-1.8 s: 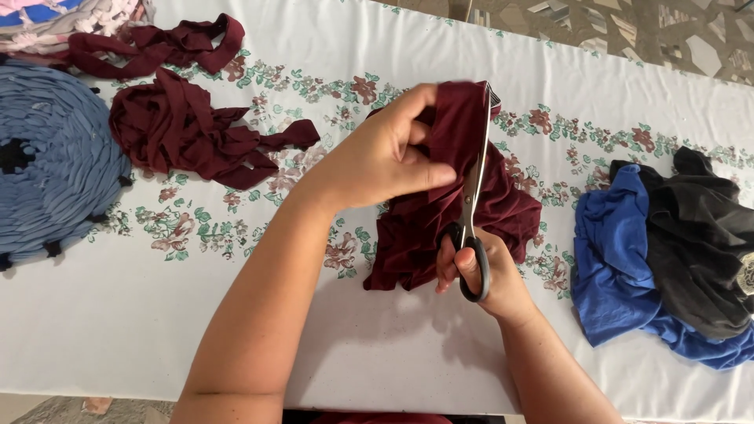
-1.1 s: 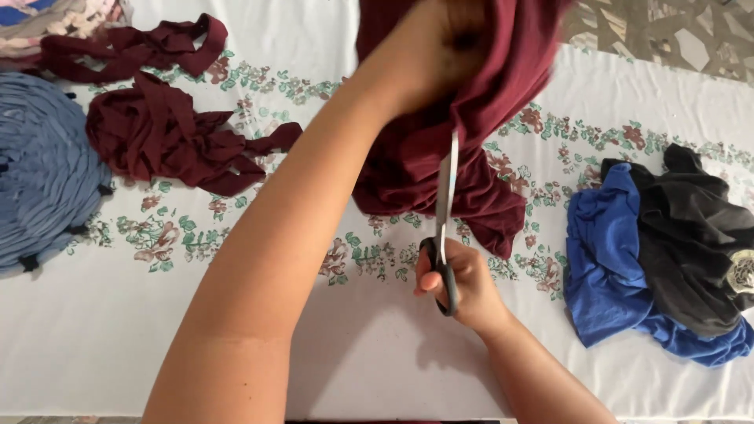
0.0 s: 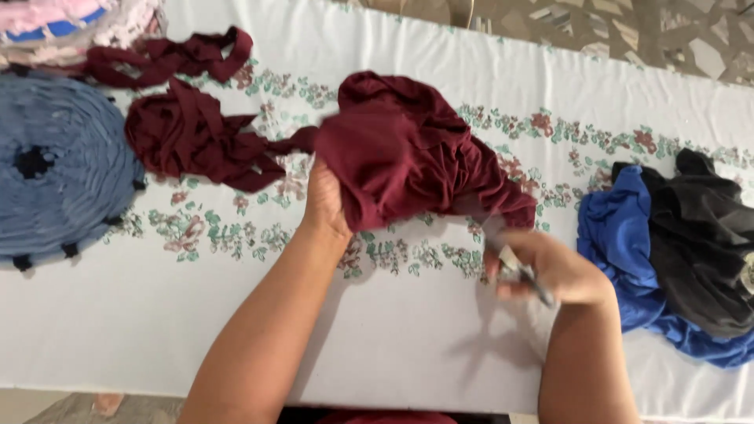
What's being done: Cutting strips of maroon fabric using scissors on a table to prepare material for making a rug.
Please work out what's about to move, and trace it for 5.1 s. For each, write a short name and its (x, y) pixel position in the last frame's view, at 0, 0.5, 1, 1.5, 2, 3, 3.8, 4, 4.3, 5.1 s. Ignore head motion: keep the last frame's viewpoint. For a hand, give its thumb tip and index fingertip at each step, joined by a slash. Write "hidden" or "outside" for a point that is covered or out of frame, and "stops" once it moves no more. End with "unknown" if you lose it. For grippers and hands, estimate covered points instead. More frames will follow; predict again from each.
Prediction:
black-handled scissors: (509, 259) (557, 189) (540, 188) (461, 199) (665, 187) (487, 181) (475, 193) (485, 182) (503, 176) (446, 249)
maroon shirt: (412, 153) (428, 169) (418, 168) (428, 200) (469, 196) (439, 175) (446, 159) (442, 157) (445, 156) (457, 172)
left hand: (303, 116)/(366, 96) (407, 170)/(418, 168) (374, 161)/(380, 148) (359, 162)/(376, 160) (299, 179)/(320, 187) (301, 124)/(373, 141) (428, 174)/(441, 173) (441, 201)/(447, 191) (430, 207)/(427, 194) (421, 175)/(431, 164)
right hand: (491, 298)/(489, 274) (495, 204)/(510, 204) (480, 219)/(496, 215) (423, 223)/(445, 207) (581, 190)/(595, 182) (464, 200)/(461, 204) (424, 223)/(456, 209) (438, 209)/(461, 203) (453, 209)/(470, 204) (407, 281)/(414, 263)

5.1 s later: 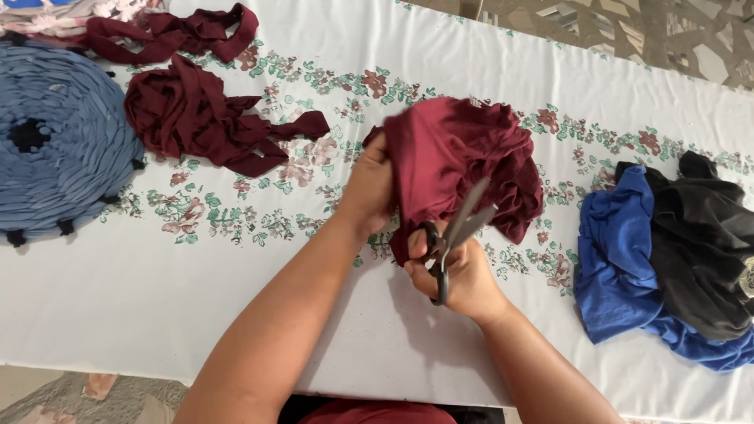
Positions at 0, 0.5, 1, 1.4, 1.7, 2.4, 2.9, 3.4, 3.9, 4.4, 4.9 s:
black-handled scissors: (448, 241) (455, 215) (421, 256) (420, 252) (420, 251) (419, 245) (422, 239) (417, 235) (420, 229) (419, 230) (433, 222)
maroon shirt: (462, 165) (431, 154) (433, 157) (433, 158) (436, 158) (446, 160) (449, 164) (448, 165) (453, 163) (453, 161) (463, 165)
left hand: (426, 166)/(437, 156) (322, 101)/(367, 100) (337, 105)/(369, 108) (335, 103)/(368, 104) (338, 103)/(369, 102) (349, 109)/(384, 108) (362, 118)/(399, 119) (363, 123)/(402, 122) (369, 123)/(415, 123) (378, 132)/(414, 123) (414, 189)/(433, 158)
right hand: (407, 272)/(416, 254) (473, 234)/(425, 255) (441, 281)/(424, 311) (440, 276)/(426, 309) (438, 276)/(425, 308) (424, 270)/(422, 298) (437, 261)/(418, 291) (431, 258)/(412, 287) (432, 261)/(413, 282) (425, 259)/(416, 282) (443, 253)/(415, 269)

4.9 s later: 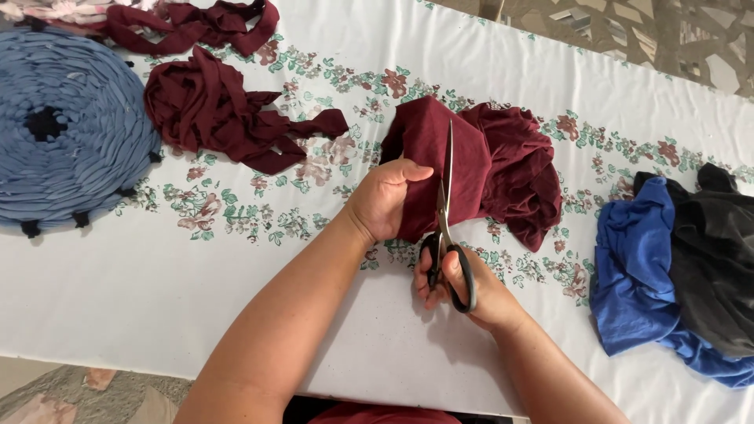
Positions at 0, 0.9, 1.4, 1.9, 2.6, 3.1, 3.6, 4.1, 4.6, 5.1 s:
black-handled scissors: (443, 221) (431, 235) (434, 233) (432, 232) (442, 222) (449, 217) (458, 213) (464, 218) (445, 230) (416, 262)
maroon shirt: (474, 165) (466, 163) (466, 162) (466, 161) (474, 167) (476, 170) (478, 174) (485, 170) (491, 165) (456, 159)
left hand: (424, 188)/(443, 157) (383, 128)/(399, 106) (406, 154)/(404, 99) (407, 170)/(399, 96) (426, 200)/(426, 117) (430, 213)/(437, 126) (439, 222)/(452, 138) (443, 195)/(444, 168) (439, 148)/(452, 141) (417, 88)/(440, 86)
right hand: (454, 252)/(423, 268) (431, 271)/(422, 290) (436, 265)/(427, 290) (432, 262)/(427, 288) (450, 249)/(428, 275) (458, 242)/(435, 268) (466, 237)/(444, 264) (448, 254)/(441, 265) (432, 263)/(438, 283) (413, 301)/(431, 310)

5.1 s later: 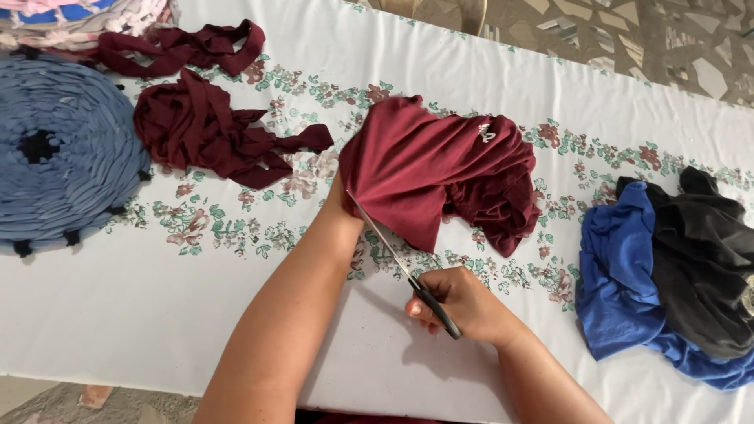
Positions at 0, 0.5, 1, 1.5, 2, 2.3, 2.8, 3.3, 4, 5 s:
black-handled scissors: (406, 271) (417, 246) (421, 253) (427, 249) (432, 246) (437, 240) (433, 241) (432, 239) (442, 236) (447, 230)
maroon shirt: (442, 168) (438, 156) (445, 167) (446, 175) (449, 176) (451, 177) (448, 174) (449, 175) stops
left hand: (400, 102)/(423, 98) (309, 105)/(387, 96) (362, 142)/(399, 132) (378, 154)/(421, 151) (395, 173)/(437, 164) (406, 186)/(442, 168) (402, 154)/(406, 141) (397, 170)/(396, 136) (412, 205)/(417, 163) (431, 208)/(429, 160)
right hand: (404, 310)/(422, 318) (414, 286)/(421, 299) (433, 296)/(418, 305) (437, 290)/(417, 296) (441, 288)/(424, 298) (448, 281)/(431, 294) (438, 283)/(429, 296) (437, 279)/(427, 293) (454, 270)/(435, 286) (451, 263)/(434, 278)

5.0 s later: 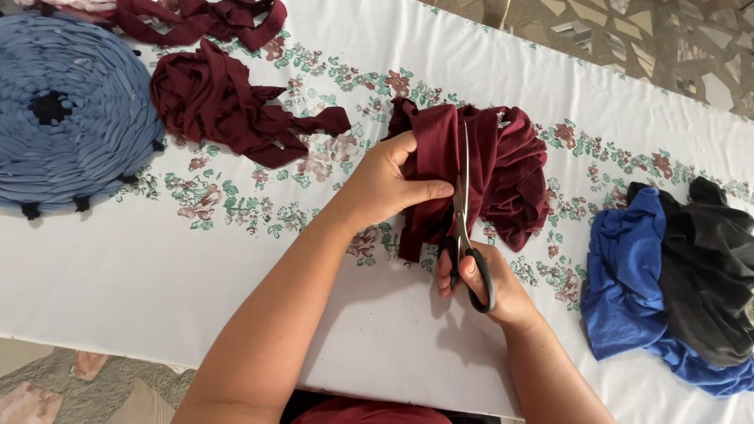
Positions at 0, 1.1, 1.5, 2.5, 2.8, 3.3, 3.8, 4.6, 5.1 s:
black-handled scissors: (461, 224) (442, 228) (450, 219) (502, 218) (513, 189) (394, 162) (680, 98) (475, 192) (501, 212)
maroon shirt: (475, 171) (473, 171) (468, 171) (420, 165) (416, 174) (396, 229) (521, 95) (490, 127) (481, 129)
left hand: (448, 201)/(450, 152) (421, 156)/(432, 158) (404, 139)/(407, 139) (357, 90)/(409, 110) (347, 123)/(385, 121) (402, 205)/(414, 203) (366, 102)/(402, 80) (441, 193)/(455, 166) (400, 126)/(426, 114)
right hand: (464, 257)/(443, 272) (436, 273)/(450, 266) (440, 262)/(466, 242) (488, 261)/(489, 235) (512, 224)/(527, 198) (399, 188)/(402, 176) (569, 132)/(601, 123) (444, 207)/(470, 194) (510, 245)/(472, 235)

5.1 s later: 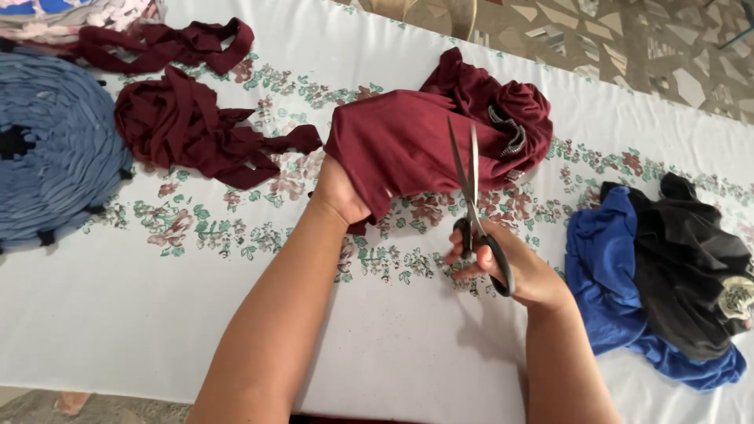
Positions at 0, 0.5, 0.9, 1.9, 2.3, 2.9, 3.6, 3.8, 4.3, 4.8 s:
black-handled scissors: (474, 216) (446, 251) (443, 244) (430, 224) (431, 223) (436, 214) (435, 218) (435, 219) (427, 227) (427, 227)
left hand: (368, 138)/(393, 124) (331, 104)/(373, 101) (337, 102)/(386, 105) (364, 120)/(415, 128) (365, 123)/(419, 132) (355, 104)/(421, 119) (357, 104)/(374, 110) (304, 112)/(338, 93) (340, 95)/(360, 57) (357, 123)/(345, 126)
right hand: (482, 249)/(449, 240) (465, 275)/(450, 287) (467, 262)/(447, 287) (442, 249)/(424, 268) (438, 248)/(429, 269) (437, 239)/(437, 265) (435, 248)/(435, 269) (435, 251)/(437, 270) (425, 263)/(433, 276) (423, 264)/(436, 277)

